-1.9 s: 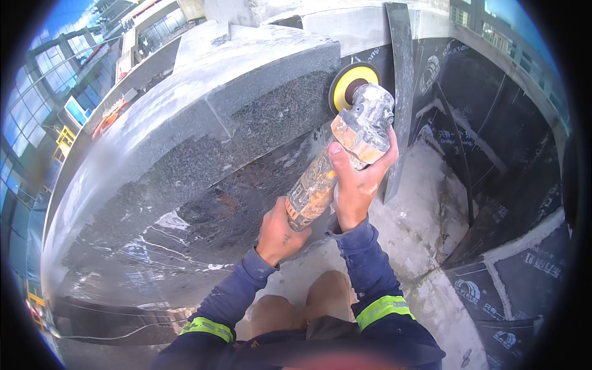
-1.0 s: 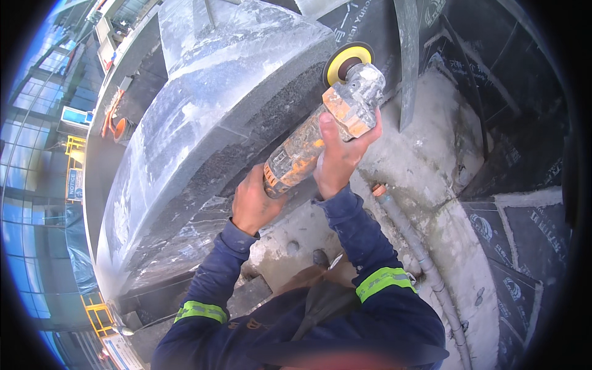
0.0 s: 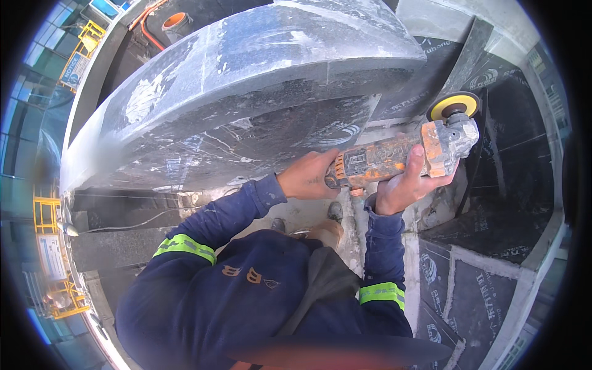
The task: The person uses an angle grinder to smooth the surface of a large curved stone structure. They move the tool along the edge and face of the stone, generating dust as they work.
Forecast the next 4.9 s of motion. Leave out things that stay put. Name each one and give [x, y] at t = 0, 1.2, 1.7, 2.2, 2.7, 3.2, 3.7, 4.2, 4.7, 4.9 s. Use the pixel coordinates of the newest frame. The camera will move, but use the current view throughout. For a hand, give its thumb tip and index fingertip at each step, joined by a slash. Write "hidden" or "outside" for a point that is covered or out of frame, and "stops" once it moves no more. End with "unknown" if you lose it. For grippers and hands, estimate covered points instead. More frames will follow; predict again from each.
orange angle grinder with yellow disc: [407, 153] [143, 234] [144, 255] [121, 239] [106, 207] [91, 200] [97, 199] [102, 192] [136, 156] [187, 132]
left hand: [335, 191]/[340, 161] [198, 248]/[184, 240] [174, 269]/[168, 267] [157, 255]/[154, 255] [145, 224]/[143, 222] [139, 218]/[135, 214] [147, 227]/[143, 220] [149, 234]/[143, 224] [184, 238]/[177, 209] [232, 241]/[231, 193]
right hand: [419, 146]/[454, 152] [145, 266]/[119, 224] [300, 200]/[309, 180] [266, 193]/[278, 183] [279, 201]/[293, 189] [136, 200]/[134, 173] [93, 228]/[85, 180] [94, 224]/[99, 175] [104, 180]/[132, 127] [138, 130]/[184, 77]

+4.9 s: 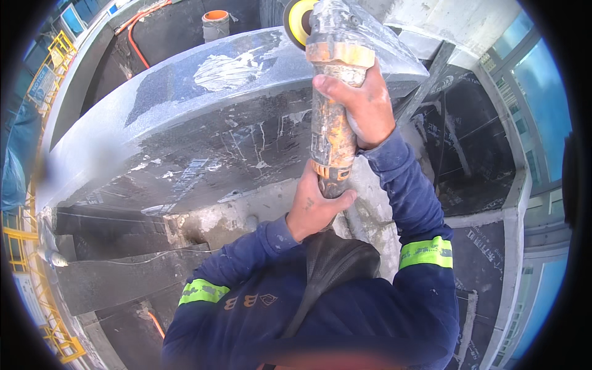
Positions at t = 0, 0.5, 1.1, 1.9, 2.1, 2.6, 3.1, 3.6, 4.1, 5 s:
orange angle grinder with yellow disc: [337, 97] [419, 65] [416, 92] [394, 90] [391, 90] [395, 90] [396, 90] [401, 98] [401, 96] [408, 94]
left hand: [354, 194]/[337, 160] [446, 113]/[430, 85] [454, 130]/[447, 118] [441, 123]/[426, 119] [436, 125]/[424, 120] [439, 131]/[425, 124] [442, 138]/[416, 116] [439, 147]/[427, 138] [438, 143]/[422, 130] [441, 137]/[430, 131]
right hand: [317, 79]/[341, 57] [410, 60]/[412, 37] [403, 91]/[414, 68] [374, 78]/[391, 63] [371, 82]/[388, 65] [375, 82]/[393, 65] [376, 76]/[394, 68] [378, 86]/[400, 78] [382, 92]/[400, 77] [385, 83]/[409, 80]

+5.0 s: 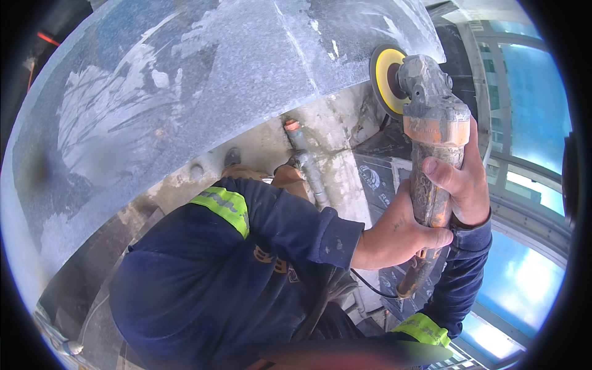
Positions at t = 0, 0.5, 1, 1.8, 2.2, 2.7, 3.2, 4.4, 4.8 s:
orange angle grinder with yellow disc: [436, 143] [439, 138] [446, 124] [449, 131] [449, 125] [448, 130] [452, 124] [456, 118] [452, 127]
left hand: [447, 235]/[435, 185] [452, 223]/[443, 174] [460, 210]/[457, 171] [461, 213]/[454, 170] [465, 211]/[456, 169] [462, 215]/[452, 165] [465, 208]/[457, 160] [469, 204]/[461, 162] [464, 217]/[460, 176]
right hand: [426, 159]/[441, 106] [433, 148]/[442, 100] [442, 129]/[449, 91] [441, 145]/[451, 98] [438, 134]/[450, 86] [445, 140]/[458, 89] [441, 137]/[457, 94] [449, 130]/[462, 91] [446, 133]/[460, 92]

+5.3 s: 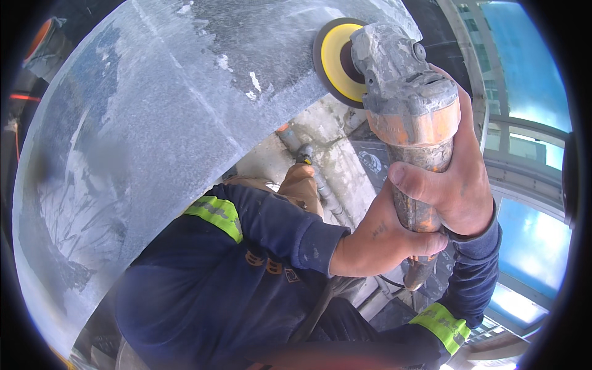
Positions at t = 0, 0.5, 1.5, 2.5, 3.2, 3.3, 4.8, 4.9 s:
orange angle grinder with yellow disc: [414, 137] [405, 138] [428, 100] [435, 109] [470, 187] [471, 209] hidden hidden
power cord with white plug connector: [389, 281] [389, 281] [389, 281] [389, 281] [389, 281] [389, 281] [210, 214] [218, 206]
left hand: [440, 237]/[431, 167] [435, 236]/[424, 158] [457, 195]/[454, 156] [456, 199]/[457, 169] [439, 260]/[444, 209] [433, 249]/[440, 195] [217, 223]/[209, 225] [204, 238]/[192, 235]
right hand: [396, 167]/[427, 74] [384, 181]/[416, 71] [417, 107]/[429, 63] [424, 118]/[435, 72] [483, 191]/[492, 151] [492, 187]/[502, 160] [438, 37]/[415, 17] [442, 37]/[418, 15]

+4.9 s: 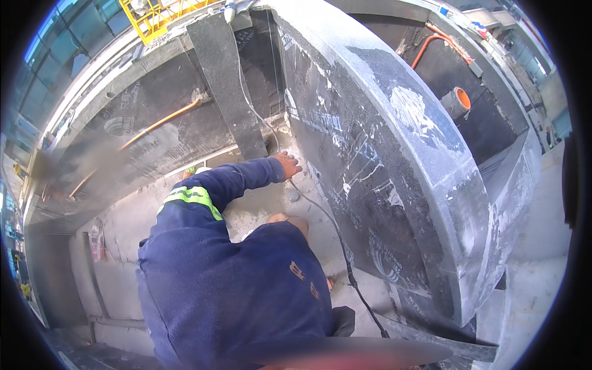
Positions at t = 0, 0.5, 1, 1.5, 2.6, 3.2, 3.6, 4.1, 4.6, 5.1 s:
orange angle grinder with yellow disc: hidden [400, 358] [368, 264] [363, 209] outside [448, 349] [461, 332] [439, 345] [444, 310] [441, 310]
power cord with white plug connector: [310, 199] [281, 163] [270, 138] [263, 127] [335, 173] [380, 303] stops
left hand: [291, 176]/[297, 168] [251, 3]/[243, 2] [236, 6]/[234, 3] outside [336, 87]/[329, 67] [400, 357]/[431, 347] [417, 361]/[441, 358] [388, 369]/[411, 368] [409, 338]/[423, 341] [415, 336]/[423, 347]
right hand: [465, 346]/[470, 332] outside/[458, 355] [420, 310]/[441, 286] [427, 239]/[439, 211] outside [467, 339]/[469, 351] [463, 309]/[485, 330] [451, 314]/[464, 348] [446, 290]/[471, 315] [448, 292]/[469, 315]

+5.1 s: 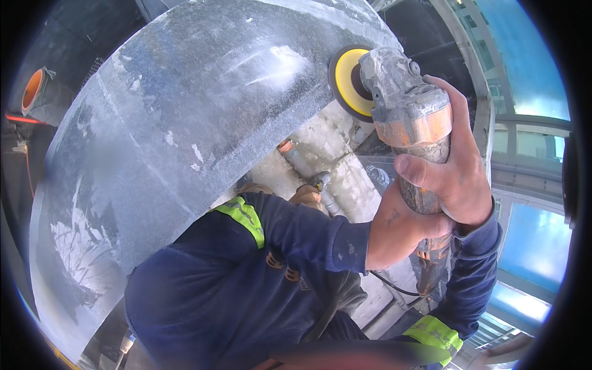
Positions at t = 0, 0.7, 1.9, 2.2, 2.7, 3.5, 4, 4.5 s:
orange angle grinder with yellow disc: [414, 141] [416, 136] [411, 140] [415, 134] [420, 123] [394, 148] [409, 133] [414, 122]
left hand: [446, 217]/[450, 171] [447, 212]/[446, 162] [444, 217]/[442, 163] [446, 217]/[443, 160] [446, 207]/[442, 151] [423, 243]/[437, 167] [438, 225]/[442, 167] [441, 219]/[445, 157]
right hand: [405, 153]/[431, 78] [403, 150]/[424, 74] [399, 155]/[422, 73] [400, 152]/[426, 77] [405, 138]/[427, 74] [377, 179]/[411, 76] [392, 154]/[423, 74] [397, 141]/[427, 66]

